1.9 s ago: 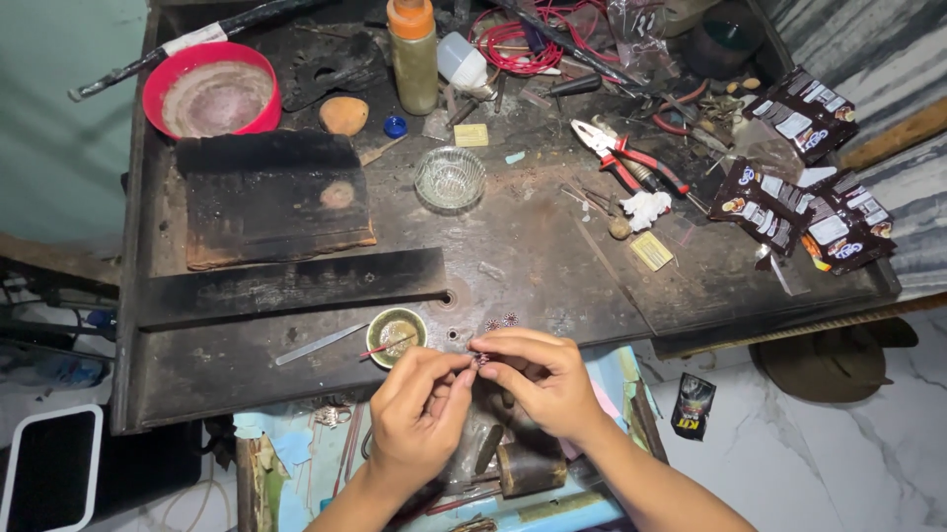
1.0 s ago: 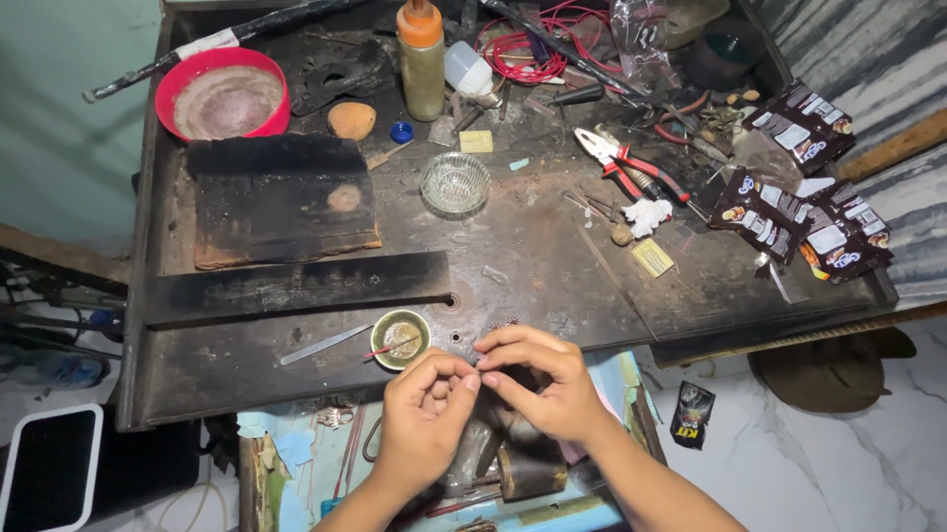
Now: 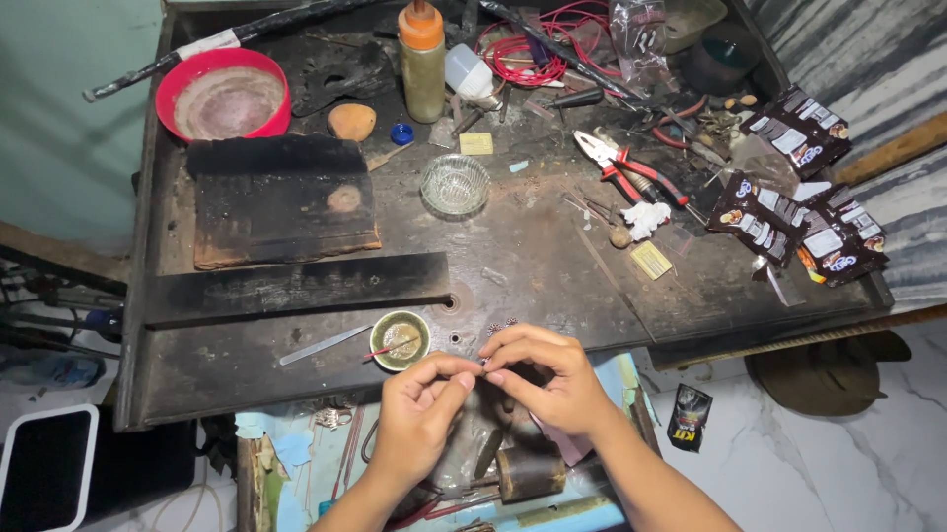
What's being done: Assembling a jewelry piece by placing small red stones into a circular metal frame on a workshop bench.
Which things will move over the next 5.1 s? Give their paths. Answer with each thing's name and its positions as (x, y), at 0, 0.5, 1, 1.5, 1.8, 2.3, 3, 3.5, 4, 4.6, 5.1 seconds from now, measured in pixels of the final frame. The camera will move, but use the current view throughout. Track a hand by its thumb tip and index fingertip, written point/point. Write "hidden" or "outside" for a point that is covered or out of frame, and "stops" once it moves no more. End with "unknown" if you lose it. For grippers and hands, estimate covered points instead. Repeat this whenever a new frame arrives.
round jewelry frame with red stones: (481, 364) hidden hidden hidden hidden hidden hidden hidden hidden (439, 364) hidden
left hand: (471, 377)/(481, 376) (474, 380)/(484, 382) (481, 387)/(487, 383) (482, 388)/(489, 380) (481, 387)/(488, 378) (479, 386)/(483, 378) (476, 386)/(479, 376) (477, 385)/(479, 376) (475, 384)/(478, 374) (451, 365)/(456, 358) (462, 424)/(478, 393)
right hand: (490, 373)/(488, 370) (571, 271)/(568, 270) (603, 172)/(596, 172) (587, 183)/(582, 187) (595, 180)/(584, 191) (603, 186)/(589, 182) (581, 189)/(588, 185) (566, 191)/(567, 196) (553, 204)/(550, 212) (489, 352)/(500, 352) (505, 353)/(504, 345)

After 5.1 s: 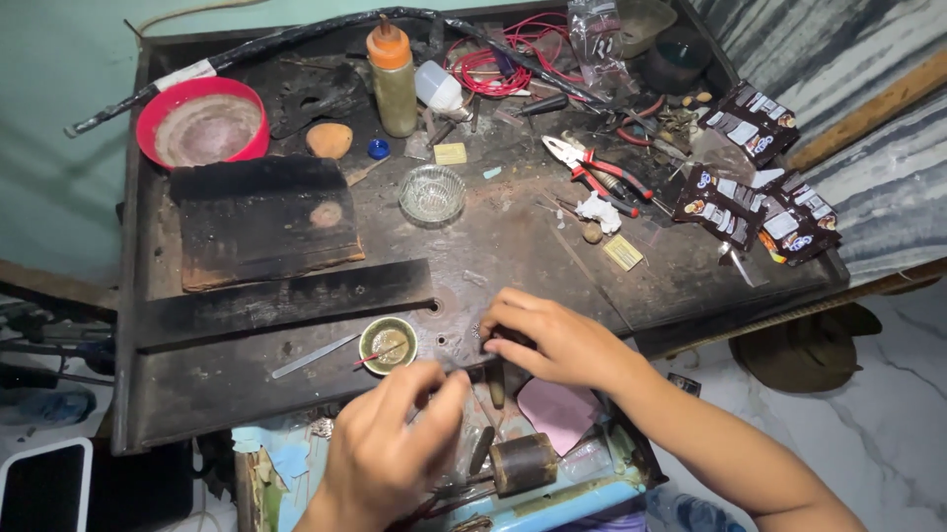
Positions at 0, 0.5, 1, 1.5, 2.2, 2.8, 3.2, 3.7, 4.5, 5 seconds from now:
round jewelry frame with red stones: hidden hidden hidden (460, 319) (477, 328) (484, 321) (487, 316) (485, 325) (488, 334) (488, 340)
needle file with red handle: hidden (461, 501) (461, 501) (461, 501) (461, 501) (461, 501) hidden hidden (478, 418) (479, 408)
left hand: (448, 408)/(461, 379) (555, 518)/(518, 497) (598, 507)/(534, 470) (446, 366)/(447, 347) (476, 422)/(462, 422) (441, 444)/(433, 454) (444, 479)/(439, 482) (475, 489)/(478, 493) (481, 446)/(477, 453) (490, 421)/(492, 424)
right hand: (488, 345)/(488, 338) (482, 371)/(478, 358) (468, 360)/(462, 340) (467, 328)/(464, 305) (489, 333)/(490, 322) (486, 327)/(493, 320) (486, 320)/(495, 315) (486, 330)/(496, 320) (487, 337)/(497, 332) (483, 341)/(495, 339)

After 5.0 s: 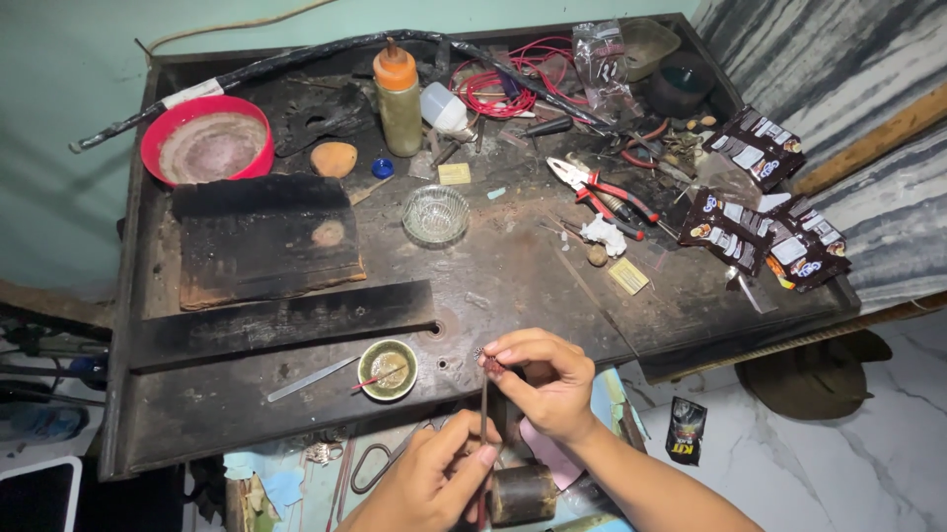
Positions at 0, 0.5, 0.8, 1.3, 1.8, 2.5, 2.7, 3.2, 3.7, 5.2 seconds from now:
round jewelry frame with red stones: (493, 365) (493, 370) (491, 374) (487, 376) (489, 377) (486, 378) (488, 373) (491, 375) (490, 380) (491, 384)
needle file with red handle: (484, 440) (489, 444) (489, 446) (493, 451) (494, 457) (496, 462) (489, 454) (478, 441) (474, 446) (467, 458)
left hand: (493, 451)/(496, 453) (494, 459)/(503, 450) (495, 459)/(503, 450) (505, 464)/(501, 471) (502, 466)/(511, 456) (501, 467)/(517, 459) (494, 460)/(517, 441) (480, 452)/(472, 377) (477, 454)/(478, 379) (468, 463)/(478, 386)

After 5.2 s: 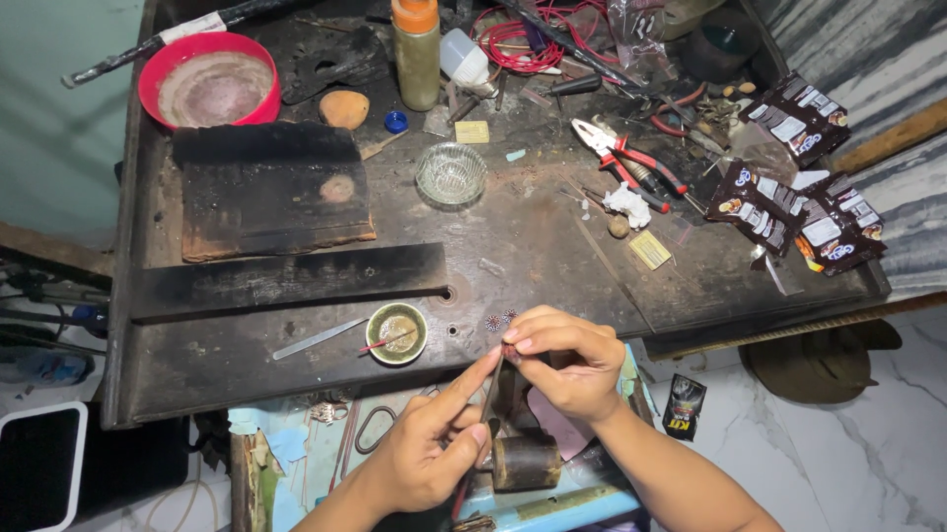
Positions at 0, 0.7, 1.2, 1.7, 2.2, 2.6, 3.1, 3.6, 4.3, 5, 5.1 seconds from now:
round jewelry frame with red stones: (509, 352) (510, 348) (513, 342) (479, 362) (451, 354) (448, 347) (439, 342) (443, 341) (442, 345) (455, 355) (455, 355)
needle file with red handle: (481, 426) (485, 424) (493, 432) (467, 457) stops
tiny metal jewelry part: hidden hidden hidden hidden hidden hidden hidden (525, 328) (485, 344) (488, 371) (488, 371)
left hand: (480, 430)/(494, 353) (484, 431)/(494, 348) (485, 462)/(478, 431) (468, 387)/(459, 348) (454, 365)/(445, 348) (454, 362)/(446, 342) (439, 358)/(437, 333) (444, 357)/(442, 335) (446, 359)/(441, 339) (460, 365)/(453, 347) (459, 365)/(452, 346)
right hand: (507, 351)/(521, 351) (507, 350)/(521, 347) (510, 343)/(526, 340) (479, 365)/(488, 355) (543, 270)/(542, 258) (530, 243)/(524, 235) (520, 231)/(524, 233) (535, 326)/(529, 322) (493, 347)/(492, 343) (495, 369)/(498, 353) (498, 370)/(508, 338)

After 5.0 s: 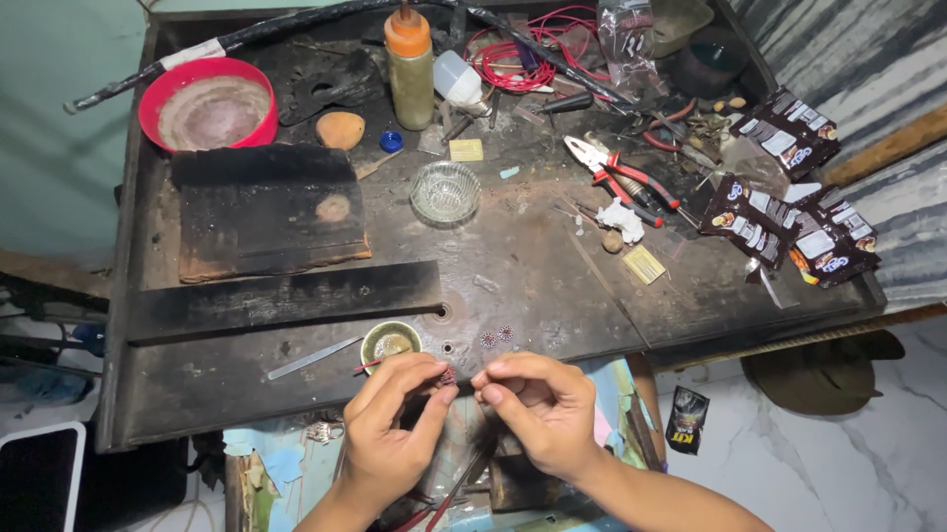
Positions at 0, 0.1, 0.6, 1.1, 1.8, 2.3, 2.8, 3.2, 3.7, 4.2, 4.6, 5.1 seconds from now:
round jewelry frame with red stones: (445, 377) (445, 377) (443, 382) (442, 384) (442, 384) (447, 390) (452, 394) stops
left hand: (451, 388)/(443, 369) (450, 388)/(442, 369) (449, 391)/(439, 372) (448, 392)/(438, 372) (448, 392)/(437, 375) (447, 400)/(442, 381) (449, 405)/(448, 386) stops
right hand: (485, 391)/(488, 375) (489, 391)/(498, 359) (490, 393)/(497, 373) (484, 396)/(484, 391) (488, 400)/(492, 387) (482, 402)/(489, 394) (474, 400)/(474, 400) (474, 400)/(469, 399) (473, 405)/(485, 395) (474, 401)/(485, 394) (472, 399)/(486, 387) (469, 401)/(486, 379)

